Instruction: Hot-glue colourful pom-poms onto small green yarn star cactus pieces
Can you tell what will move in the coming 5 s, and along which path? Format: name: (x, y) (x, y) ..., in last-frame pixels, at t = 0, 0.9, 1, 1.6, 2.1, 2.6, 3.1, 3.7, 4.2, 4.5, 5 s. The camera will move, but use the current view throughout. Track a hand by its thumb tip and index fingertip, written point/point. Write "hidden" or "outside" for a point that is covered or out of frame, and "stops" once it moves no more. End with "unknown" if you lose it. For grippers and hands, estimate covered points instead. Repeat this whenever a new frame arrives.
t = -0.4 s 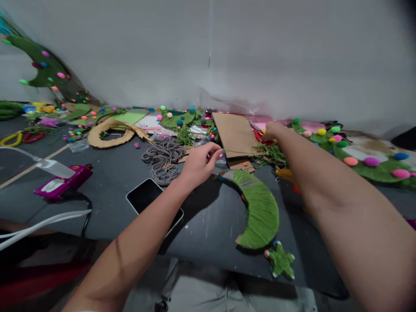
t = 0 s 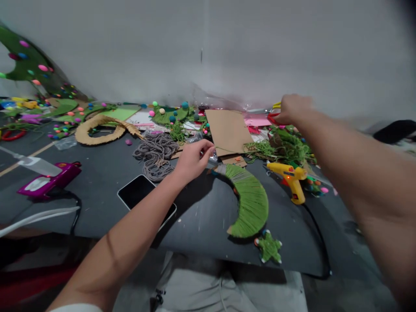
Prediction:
red and yellow handled scissors: (274, 113) (282, 123) (286, 124) (282, 120) (233, 133) (244, 141) stops
strand of green yarn: (220, 149) (220, 147) (220, 147) (214, 145) (224, 155) (239, 169) (244, 174) (239, 186) (240, 187) (239, 185) (245, 181)
yellow hot glue gun: (290, 177) (290, 177) (290, 177) (290, 177) (290, 177) (290, 177) (290, 177) (293, 179) (297, 175) (305, 182) (305, 182)
left hand: (215, 149)/(215, 153) (212, 146)/(213, 151) (212, 146)/(213, 152) (214, 144)/(213, 148) (226, 152)/(223, 156) (240, 172)/(237, 173) (241, 182)/(235, 185) (239, 181)/(234, 183) (241, 182)/(236, 184) (244, 182)/(238, 185) (242, 184)/(237, 188)
right hand: (271, 115)/(277, 109) (286, 129)/(287, 115) (291, 131)/(288, 114) (278, 125)/(288, 119) (233, 127)/(233, 127) (242, 177)/(243, 182) (249, 174)/(250, 182) (300, 205)/(309, 204) (293, 201)/(294, 199) (243, 188)/(235, 175) (252, 185)/(246, 178)

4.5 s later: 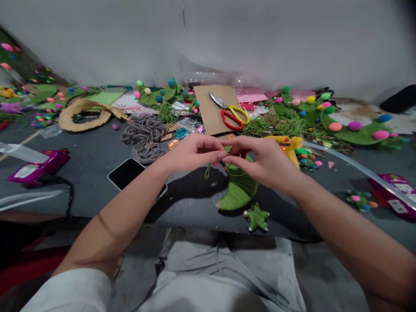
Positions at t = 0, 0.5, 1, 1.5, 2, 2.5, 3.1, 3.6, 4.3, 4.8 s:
strand of green yarn: (224, 159) (231, 155) (230, 154) (226, 155) (226, 156) (227, 156) (229, 155) (226, 148) (229, 145) (236, 150)
left hand: (229, 155)/(224, 159) (228, 158)/(224, 163) (227, 157)/(223, 162) (228, 157)/(223, 163) (227, 158)/(223, 163) (227, 156)/(221, 162) (223, 155)/(217, 161) (215, 142)/(202, 155) (213, 138)/(210, 142) (221, 139)/(215, 149)
right hand: (227, 161)/(220, 149) (238, 159)/(232, 153) (239, 157)/(234, 157) (233, 161)/(225, 156) (233, 161)/(226, 158) (232, 162)/(228, 152) (239, 155)/(238, 157) (243, 153)/(243, 155) (245, 147)/(249, 153) (257, 162)/(260, 165)

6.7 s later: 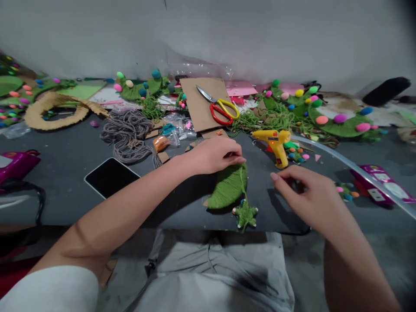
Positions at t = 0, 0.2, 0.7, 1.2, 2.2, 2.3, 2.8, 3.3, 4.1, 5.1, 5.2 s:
yellow hot glue gun: (275, 143) (275, 143) (290, 145) (289, 165) (286, 168) (286, 169) (289, 174) (292, 181) (288, 148) (284, 154) (284, 154)
left hand: (243, 161)/(235, 162) (242, 161)/(234, 163) (240, 162)/(233, 164) (237, 165)/(231, 166) (236, 166)/(230, 167) (236, 165)/(230, 166) (237, 165)/(230, 166) (237, 165)/(230, 166) (239, 164)/(232, 165) (239, 158)/(234, 163) (239, 158)/(234, 163)
right hand: (275, 177)/(279, 183) (286, 161)/(296, 164) (273, 155)/(272, 154) (273, 171)/(279, 187) (270, 175)/(284, 194) (271, 177)/(285, 195) (274, 183)/(289, 202) (278, 190)/(296, 211) (275, 152)/(276, 157) (287, 175)/(293, 171) (288, 175)/(294, 172)

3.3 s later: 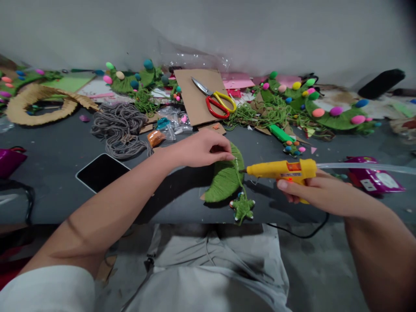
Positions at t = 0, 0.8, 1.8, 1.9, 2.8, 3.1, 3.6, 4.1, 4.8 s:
strand of green yarn: (240, 180) (242, 178) (243, 179) (242, 178) (243, 175) (240, 175) (244, 169) (245, 173) (241, 173)
yellow hot glue gun: (288, 172) (284, 140) (280, 147) stops
left hand: (233, 158)/(226, 160) (235, 157)/(228, 159) (235, 151)/(230, 156) (235, 151)/(230, 156) (249, 147)/(237, 154) (255, 151)/(240, 157) (253, 145)/(240, 152) (246, 152)/(238, 155) (240, 151)/(233, 151)
right hand: (274, 182)/(291, 202) (271, 145)/(272, 150) (283, 167)/(289, 164) (284, 167)/(290, 165) (244, 173)/(246, 173) (240, 173)/(242, 173) (243, 175)/(246, 181) (247, 186)/(248, 191) (246, 187)/(247, 192)

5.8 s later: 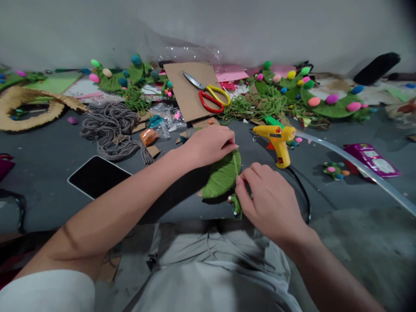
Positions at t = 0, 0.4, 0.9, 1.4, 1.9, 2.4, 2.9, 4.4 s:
strand of green yarn: (237, 168) (237, 168) (237, 168) (236, 167) (237, 167) (237, 168) (238, 169) (240, 178)
left hand: (236, 146)/(229, 148) (236, 147)/(229, 148) (236, 146)/(229, 148) (229, 137)/(230, 139) (216, 149)/(233, 151) (216, 149)/(232, 152) (215, 148)/(231, 149) (215, 154)/(228, 156)
right hand: (239, 179)/(243, 187) (240, 181)/(243, 189) (239, 182)/(243, 188) (240, 181)/(244, 188) (240, 180)/(245, 186) (240, 183)/(244, 189) (243, 179)/(247, 179) (240, 166)/(232, 155)

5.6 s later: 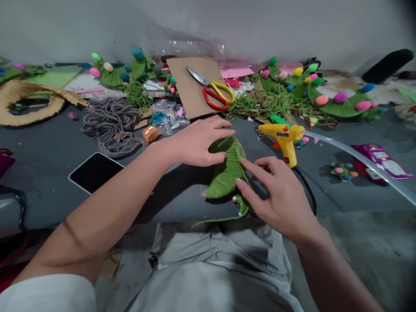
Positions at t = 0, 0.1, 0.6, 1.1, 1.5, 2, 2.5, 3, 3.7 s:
left hand: (224, 154)/(235, 136) (225, 159)/(233, 134) (226, 161)/(232, 134) (225, 158)/(231, 131) (208, 134)/(217, 120) (213, 164)/(222, 125) (215, 156)/(222, 126) (213, 156)/(220, 124) (213, 155)/(219, 126)
right hand: (240, 183)/(240, 161) (239, 184)/(239, 163) (239, 180)/(240, 158) (243, 172)/(243, 151) (251, 154)/(245, 151) (251, 160)/(238, 147) (248, 163)/(238, 145) (246, 163)/(235, 145) (248, 165)/(237, 151)

